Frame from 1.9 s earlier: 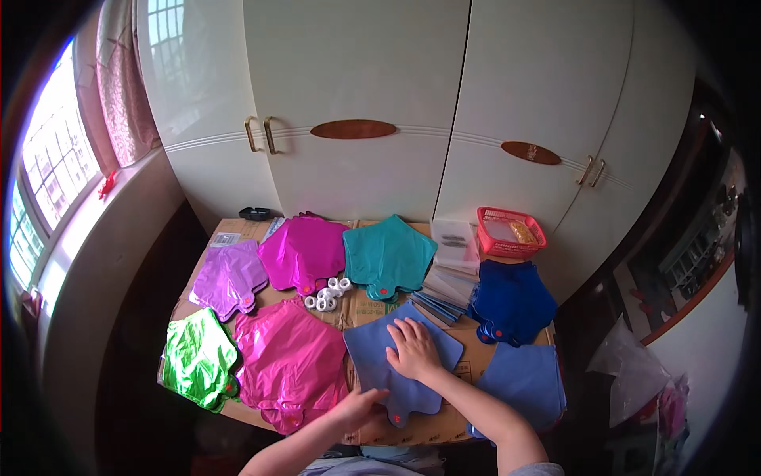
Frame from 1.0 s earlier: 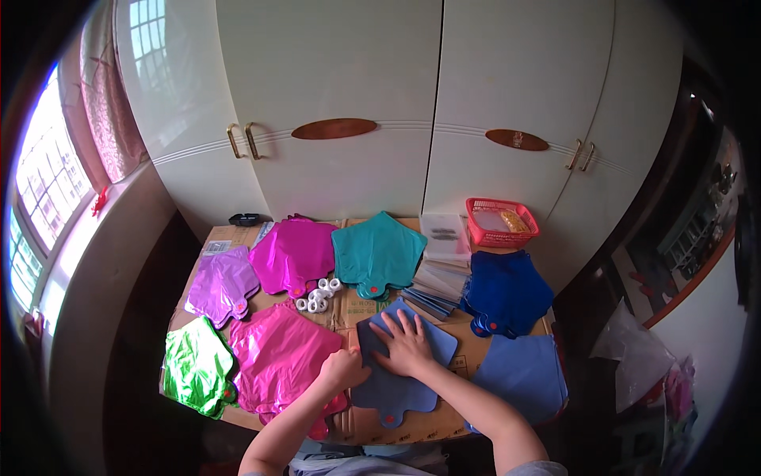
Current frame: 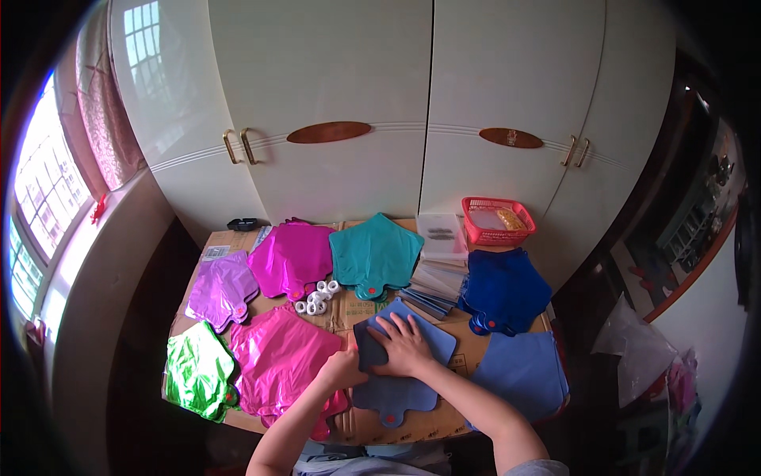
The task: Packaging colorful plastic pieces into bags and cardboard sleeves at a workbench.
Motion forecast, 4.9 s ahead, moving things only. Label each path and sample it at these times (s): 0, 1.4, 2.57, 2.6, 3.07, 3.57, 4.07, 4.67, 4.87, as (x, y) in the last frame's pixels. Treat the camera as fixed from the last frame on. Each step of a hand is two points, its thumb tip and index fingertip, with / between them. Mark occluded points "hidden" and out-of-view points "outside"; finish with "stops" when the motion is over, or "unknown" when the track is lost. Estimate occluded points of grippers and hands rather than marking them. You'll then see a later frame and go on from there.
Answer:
left hand: (364, 377)/(350, 352) (382, 370)/(379, 360) (377, 378)/(378, 330) (378, 378)/(378, 331) (379, 381)/(380, 333) (378, 382)/(381, 334) (380, 361)/(376, 321) (374, 364)/(380, 325) (375, 398)/(380, 345)
right hand: (372, 369)/(372, 327) (385, 342)/(385, 329) (393, 338)/(397, 335) (394, 338)/(397, 335) (394, 338)/(398, 334) (383, 376)/(386, 348) (381, 400)/(389, 352) (383, 408)/(389, 354) (384, 409)/(389, 356)

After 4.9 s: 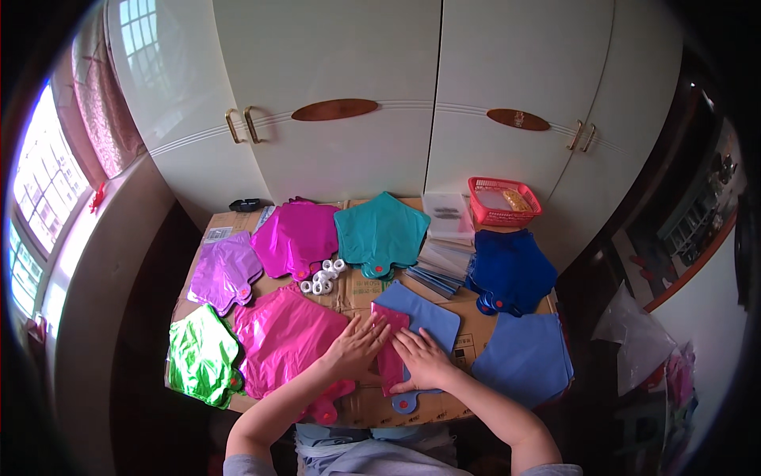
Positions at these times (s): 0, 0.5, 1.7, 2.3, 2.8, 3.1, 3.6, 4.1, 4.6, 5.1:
left hand: (382, 379)/(388, 325) (387, 379)/(382, 319) (391, 392)/(402, 331) (399, 390)/(403, 331) (399, 389)/(400, 333) (392, 384)/(391, 341) (385, 327)/(377, 326) (381, 332)/(375, 329) (381, 331)/(375, 328) (402, 347)/(411, 335)
right hand: (391, 391)/(396, 335) (395, 396)/(394, 336) (427, 321)/(435, 306) (433, 330)/(450, 301) (412, 365)/(424, 337) (403, 368)/(409, 343) (403, 369)/(405, 347) stops

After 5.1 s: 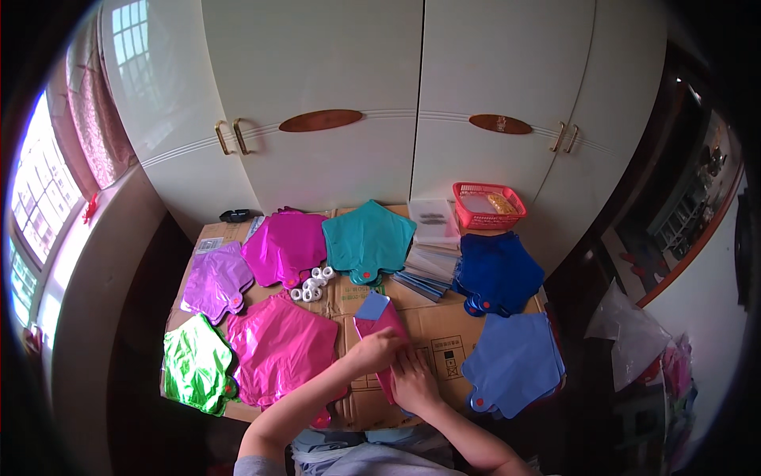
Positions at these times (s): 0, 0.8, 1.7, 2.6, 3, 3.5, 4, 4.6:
left hand: (392, 351)/(400, 339) (389, 331)/(391, 304) (396, 334)/(388, 295) (394, 334)/(388, 295) (379, 337)/(377, 307) (399, 352)/(403, 330) (392, 326)/(392, 301) (364, 351)/(362, 335)
right hand: (393, 375)/(394, 353) (392, 375)/(393, 351) (411, 354)/(407, 342) (395, 373)/(393, 360) (397, 378)/(392, 361) (392, 368)/(394, 364) stops

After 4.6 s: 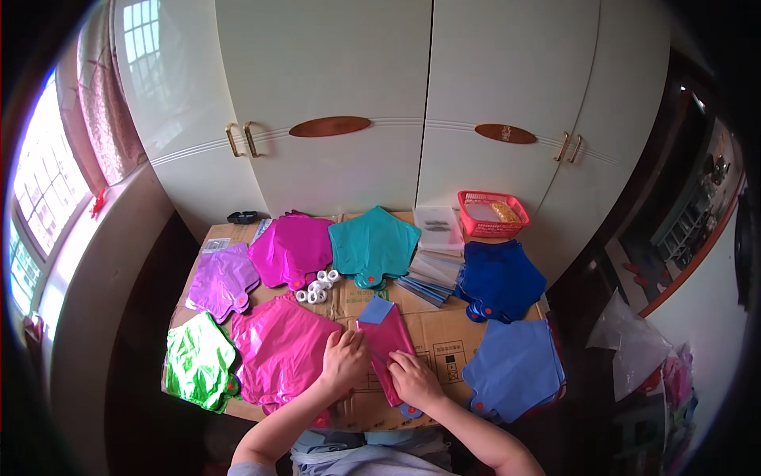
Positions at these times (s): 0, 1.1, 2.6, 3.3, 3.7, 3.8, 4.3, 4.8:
blue and pink foil balloon stack: (389, 352) (391, 352) (395, 364) (408, 379) (409, 383) (410, 384) (407, 386) (404, 389)
left hand: (366, 353)/(365, 337) (379, 359)/(364, 351) (377, 363)/(375, 354) (379, 378)/(392, 359) (381, 381)/(391, 360) (381, 382)/(391, 360) (374, 391)/(386, 364) (384, 406)/(388, 364)
right hand: (393, 373)/(393, 367) (393, 376)/(391, 367) (393, 374)/(401, 361) (395, 385)/(401, 362) (429, 365)/(415, 354) (419, 360)/(404, 353) (413, 366)/(398, 360) (392, 389)/(388, 357)

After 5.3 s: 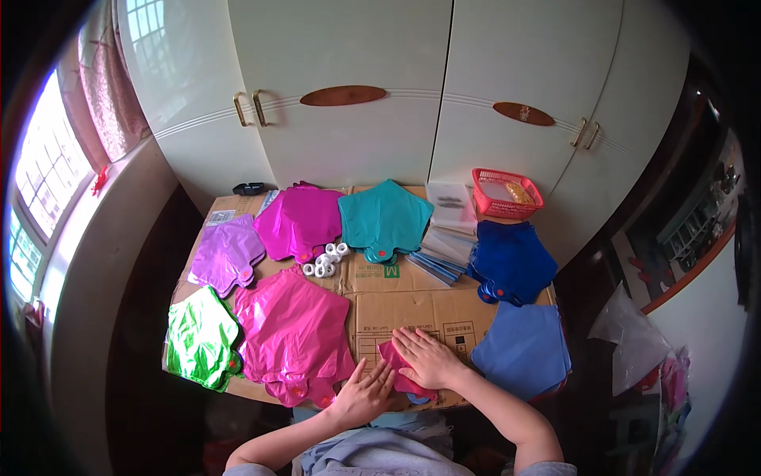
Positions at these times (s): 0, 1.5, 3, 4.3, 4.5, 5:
left hand: (392, 398)/(391, 370) (370, 376)/(371, 368) (367, 369)/(368, 366) (384, 353)/(387, 348) (382, 362)/(384, 359) (381, 366)/(382, 363)
right hand: (399, 370)/(395, 337) (425, 379)/(414, 358) (409, 366)/(410, 362) (427, 338)/(424, 338) (426, 341)/(423, 341) (420, 344)/(418, 336)

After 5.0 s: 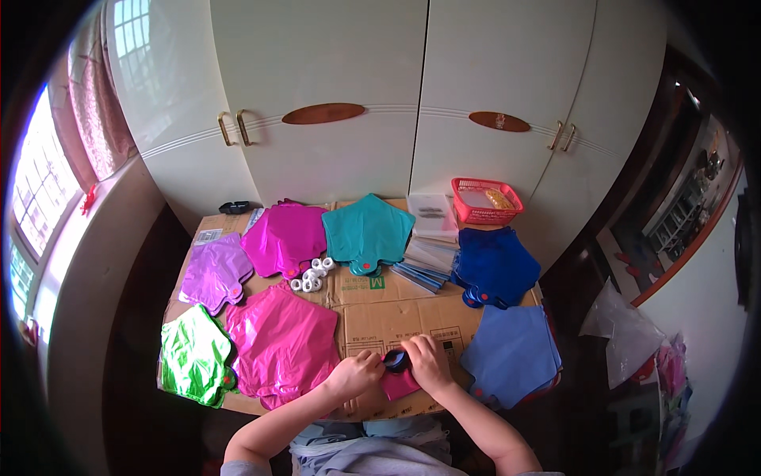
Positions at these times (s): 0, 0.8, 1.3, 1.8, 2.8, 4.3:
left hand: (373, 375)/(373, 372) (371, 376)/(373, 371) (364, 378)/(374, 366) (397, 404)/(392, 358) (362, 385)/(373, 372) (382, 295)/(382, 292)
right hand: (410, 352)/(406, 343) (409, 368)/(403, 356) (409, 370)/(403, 362) (407, 370)/(405, 361) (402, 382)/(405, 363) (396, 407)/(401, 375)

